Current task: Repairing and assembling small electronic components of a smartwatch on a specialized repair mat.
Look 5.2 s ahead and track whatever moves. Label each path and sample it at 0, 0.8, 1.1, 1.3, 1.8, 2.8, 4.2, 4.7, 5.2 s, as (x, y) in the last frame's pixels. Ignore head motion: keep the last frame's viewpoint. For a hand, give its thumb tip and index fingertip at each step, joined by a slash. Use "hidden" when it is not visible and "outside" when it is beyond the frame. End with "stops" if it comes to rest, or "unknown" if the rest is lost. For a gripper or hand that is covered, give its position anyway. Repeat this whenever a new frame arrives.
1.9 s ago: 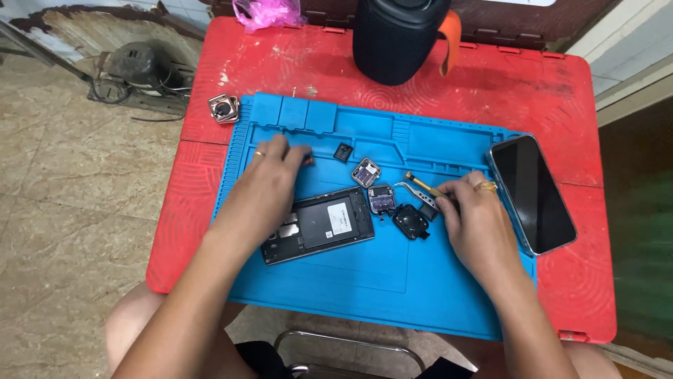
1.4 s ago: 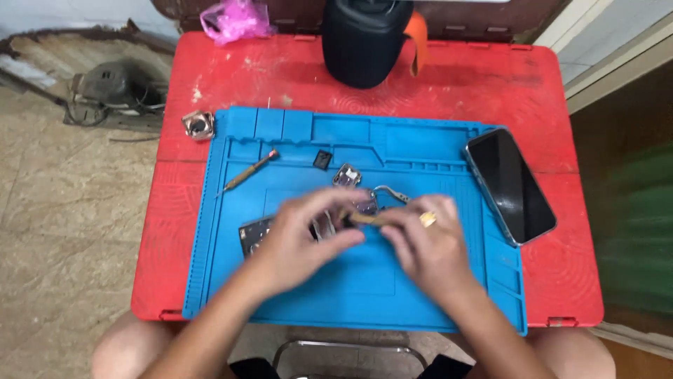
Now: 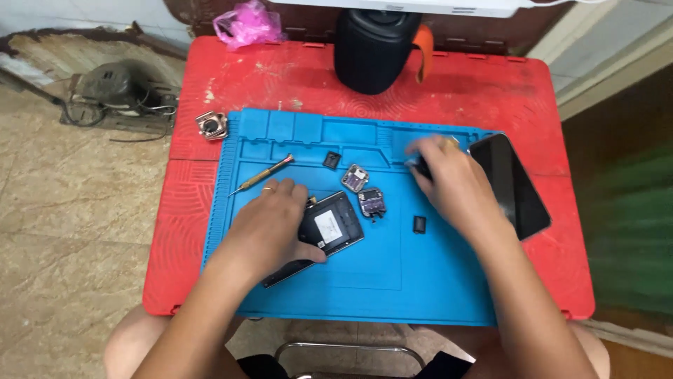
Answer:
gold precision screwdriver: (309, 202) (295, 199) (288, 106) (313, 98) (355, 190) (327, 218) hidden hidden hidden
black phone with back cover removed: (311, 238) (303, 228) (299, 140) (315, 124) stops
curved metal tweezers: (410, 162) (419, 136) stops
black smartwatch screen panel: (423, 167) (415, 148) stops
open silver smartwatch case: (354, 178) (354, 178) (354, 178) (354, 178) (347, 190) (332, 217) (334, 208) stops
open dark smartwatch body with flex cables: (371, 203) (371, 203) (371, 203) (371, 203) (371, 203) (375, 194) (371, 186) stops
left hand: (320, 263)/(298, 206) (285, 206)/(297, 191) (293, 117)/(292, 110) (320, 105)/(322, 97) (344, 203)/(366, 177) (333, 232)/(327, 209) (236, 160)/(241, 169) (219, 320)/(242, 342) (251, 268)/(275, 306)
right hand: (417, 170)/(410, 152) (479, 189)/(518, 147) (466, 188)/(513, 132) (418, 236)/(419, 205) (420, 201)/(417, 179) (370, 215)/(373, 180) unknown

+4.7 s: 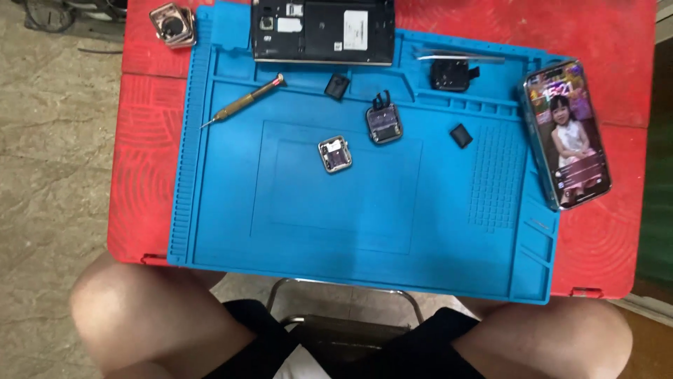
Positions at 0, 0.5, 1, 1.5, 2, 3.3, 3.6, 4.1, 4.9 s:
gold precision screwdriver: hidden hidden (276, 137) (318, 106) (318, 108) (340, 152) (348, 160) (356, 160) (378, 169)
open silver smartwatch case: (334, 154) (334, 154) (334, 154) (334, 154) (321, 133) hidden (320, 134) stops
open dark smartwatch body with flex cables: (384, 123) (384, 123) (384, 125) (392, 182) (392, 186) (376, 196) stops
left hand: (119, 348)/(178, 358) (180, 263)/(233, 303) (316, 128)/(292, 151) (315, 124)/(318, 119) (327, 150)/(311, 119) (345, 156)/(337, 109) (357, 168)/(359, 128) (365, 169)/(370, 132) (377, 176)/(408, 142)

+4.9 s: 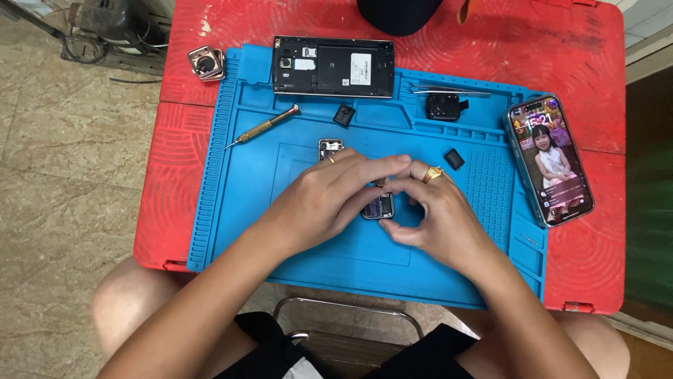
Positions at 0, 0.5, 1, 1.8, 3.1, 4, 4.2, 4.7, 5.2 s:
gold precision screwdriver: (381, 182) (386, 187) (385, 189) hidden (382, 186) (350, 142) (323, 133) (330, 145) (354, 252)
open silver smartwatch case: (331, 151) (331, 151) (331, 151) (331, 151) (331, 151) hidden hidden (327, 155) (310, 144)
left hand: (380, 188)/(407, 159) (387, 186)/(419, 157) (384, 188)/(413, 159) (386, 189)/(415, 167) (389, 193)/(407, 154) (360, 152)/(355, 143) (349, 140)/(341, 131) (332, 169)/(330, 139) (331, 300)/(346, 254)
right hand: (381, 219)/(382, 191) (383, 219)/(386, 193) (381, 223)/(390, 199) (382, 223)/(399, 203) (380, 222)/(386, 197) (388, 221)/(380, 187) (388, 221)/(380, 187) (385, 221)/(379, 187) (382, 230)/(380, 182)

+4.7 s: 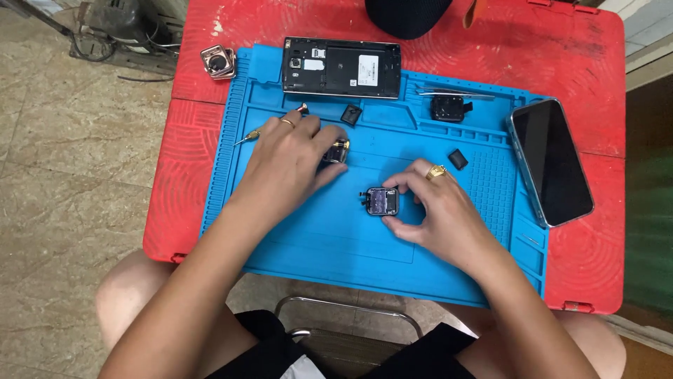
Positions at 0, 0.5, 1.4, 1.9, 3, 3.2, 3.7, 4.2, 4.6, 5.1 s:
gold precision screwdriver: (336, 144) (357, 249) (310, 133) (364, 169) (382, 183) (382, 179) hidden hidden hidden hidden
open silver smartwatch case: (334, 153) (318, 142) stops
left hand: (338, 167)/(337, 138) (334, 295)/(350, 250) (330, 148)/(331, 130) (371, 182)/(377, 140) (384, 186)/(416, 155) (382, 186)/(412, 150) (383, 191)/(413, 158) stops

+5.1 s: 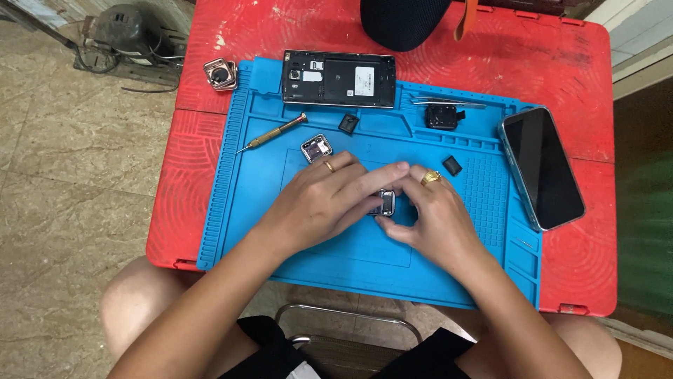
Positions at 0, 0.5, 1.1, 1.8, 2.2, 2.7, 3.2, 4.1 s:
gold precision screwdriver: hidden hidden (373, 187) (366, 171) (366, 171) (324, 131) (320, 135) (363, 184)
left hand: (377, 196)/(404, 163) (376, 197)/(404, 163) (375, 195)/(397, 154) (370, 188)/(376, 136) (370, 188)/(377, 138) (337, 141)/(332, 125) (335, 143)/(331, 129) (368, 196)/(371, 158)

